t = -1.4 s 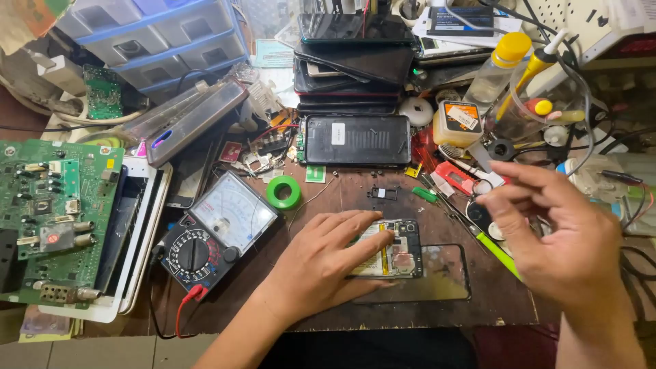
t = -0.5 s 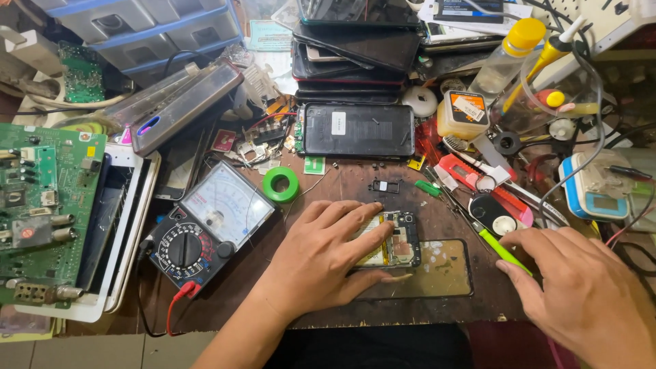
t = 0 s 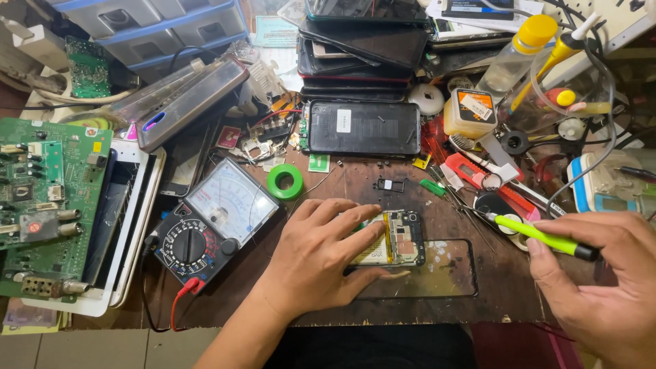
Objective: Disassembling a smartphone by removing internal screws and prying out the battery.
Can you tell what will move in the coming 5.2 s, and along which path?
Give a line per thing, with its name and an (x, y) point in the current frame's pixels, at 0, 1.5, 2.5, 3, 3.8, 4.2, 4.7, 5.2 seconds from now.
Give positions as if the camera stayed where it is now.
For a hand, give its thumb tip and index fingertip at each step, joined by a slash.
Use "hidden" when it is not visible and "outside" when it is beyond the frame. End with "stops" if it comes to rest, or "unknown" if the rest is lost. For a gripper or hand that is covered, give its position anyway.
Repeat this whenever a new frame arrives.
lime green screwdriver: (533, 234) (428, 175) (425, 177) (423, 182) (403, 183) (410, 180) (410, 177) (411, 182)
left hand: (397, 272)/(383, 226) (391, 262)/(386, 228) (392, 261)/(385, 227) (393, 262)/(386, 226) (392, 262)/(388, 226) (392, 268)/(380, 219) (370, 265)/(348, 207) (370, 265)/(348, 211)
right hand: (534, 237)/(546, 222) (422, 187)/(452, 150) (420, 189)/(450, 154) (414, 194)/(443, 162) (424, 182)/(429, 164) (419, 187)/(426, 164) (425, 174)/(418, 163) (422, 195)/(419, 172)

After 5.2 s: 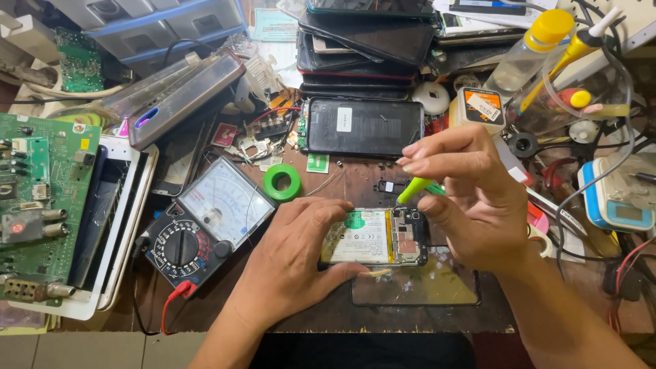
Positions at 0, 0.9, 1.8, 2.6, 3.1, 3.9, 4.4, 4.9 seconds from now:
lime green screwdriver: (413, 189) (415, 185) (411, 182) (409, 189) (409, 181) (431, 176) (456, 200) (443, 219)
right hand: (425, 201)/(422, 176) (422, 201)/(416, 167) (425, 195)/(412, 160) (414, 192)/(411, 166) (410, 200)/(412, 153) (423, 184)/(444, 145) (454, 208)/(487, 171) (439, 231)/(473, 190)

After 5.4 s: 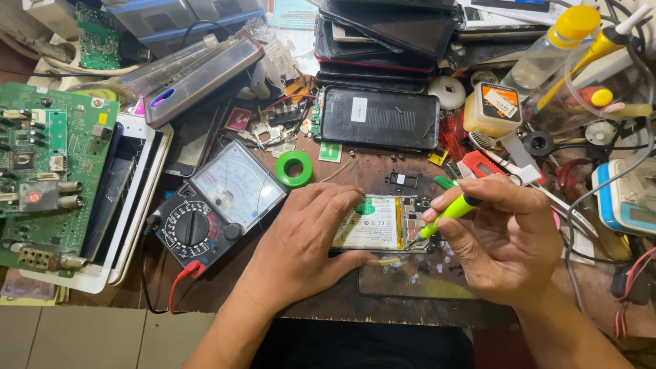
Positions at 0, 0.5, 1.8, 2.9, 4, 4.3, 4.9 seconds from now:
lime green screwdriver: (450, 213) (449, 214) (436, 241) (428, 247) (451, 235) (443, 248) (436, 249)
right hand: (444, 227)/(475, 190) (443, 227)/(476, 191) (430, 252)/(461, 234) (437, 262)/(446, 246) (437, 249)/(435, 223) (436, 269)/(430, 234) (449, 248)/(435, 233)

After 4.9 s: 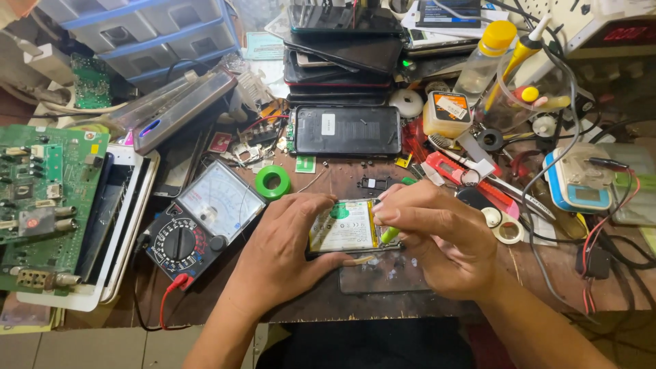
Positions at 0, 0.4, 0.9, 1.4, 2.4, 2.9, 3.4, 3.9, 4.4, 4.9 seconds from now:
lime green screwdriver: (391, 234) (385, 235) (389, 225) (385, 228) (391, 224) (393, 218) (392, 227) (412, 202) (427, 167) (413, 169)
left hand: (352, 256)/(330, 205) (353, 254)/(330, 204) (352, 255)/(330, 205) (351, 254)/(330, 204) (353, 254)/(330, 207) (354, 255)/(331, 204) (354, 255)/(331, 204) (352, 254)/(331, 203) (364, 269)/(343, 208) (376, 262)/(347, 203)
right hand: (403, 232)/(387, 219) (392, 252)/(388, 222) (407, 229)/(400, 207) (398, 254)/(398, 213) (394, 245)/(399, 207) (407, 223)/(402, 195) (393, 240)/(396, 208) (407, 217)/(426, 171) (419, 168)/(457, 149) (406, 171)/(439, 152)

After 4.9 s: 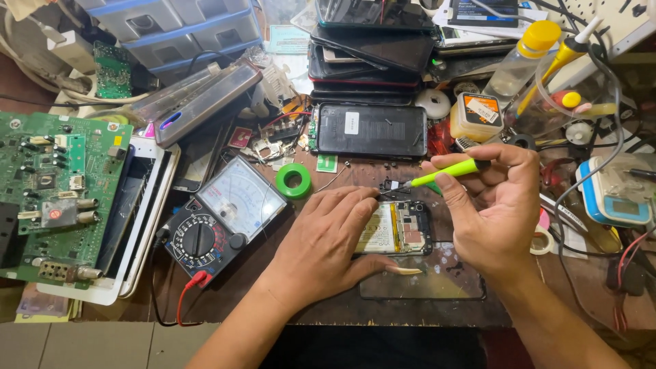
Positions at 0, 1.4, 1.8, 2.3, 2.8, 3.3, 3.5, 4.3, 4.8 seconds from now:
lime green screwdriver: (444, 173) (466, 193) (460, 197) (466, 192) (486, 182) (494, 179) (499, 177) (545, 162) (485, 200)
small metal bracket: hidden hidden hidden hidden hidden hidden (375, 200) (370, 180) (370, 180)
left hand: (400, 269)/(372, 206) (392, 260)/(372, 212) (392, 258)/(372, 211) (394, 257)/(400, 219) (394, 253)/(379, 246) (377, 231)/(362, 240) (361, 199)/(351, 205) (401, 246)/(376, 203) (389, 258)/(370, 212)
right hand: (437, 175)/(474, 157) (456, 185)/(500, 164) (451, 191)/(486, 170) (455, 186)/(493, 164) (479, 173)/(525, 155) (489, 169)/(534, 152) (494, 167)/(542, 151) (544, 154)/(598, 161) (482, 200)/(496, 215)

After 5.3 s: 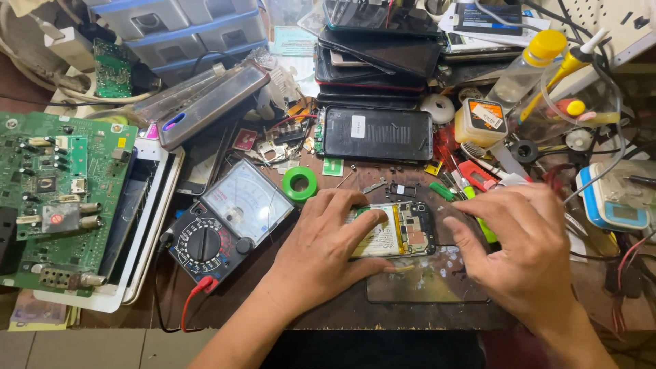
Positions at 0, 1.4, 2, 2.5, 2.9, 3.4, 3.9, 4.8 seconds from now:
opened smartphone with exposed battery: (377, 231) (396, 225) (404, 188) (398, 191) (398, 195) (400, 197) (393, 190) (392, 182)
left hand: (392, 268)/(376, 222) (383, 223)/(374, 191) (417, 197)/(398, 163) (412, 197)/(392, 160) (415, 202)/(393, 161) (415, 202)/(392, 164) (407, 189)/(385, 168) (361, 157)/(368, 161)
right hand: (450, 216)/(460, 207) (430, 206)/(448, 170) (430, 165)/(435, 158) (417, 167)/(422, 164) (420, 175)/(425, 168) (420, 174)/(426, 168) (435, 157)/(438, 149) (415, 178)/(422, 160)

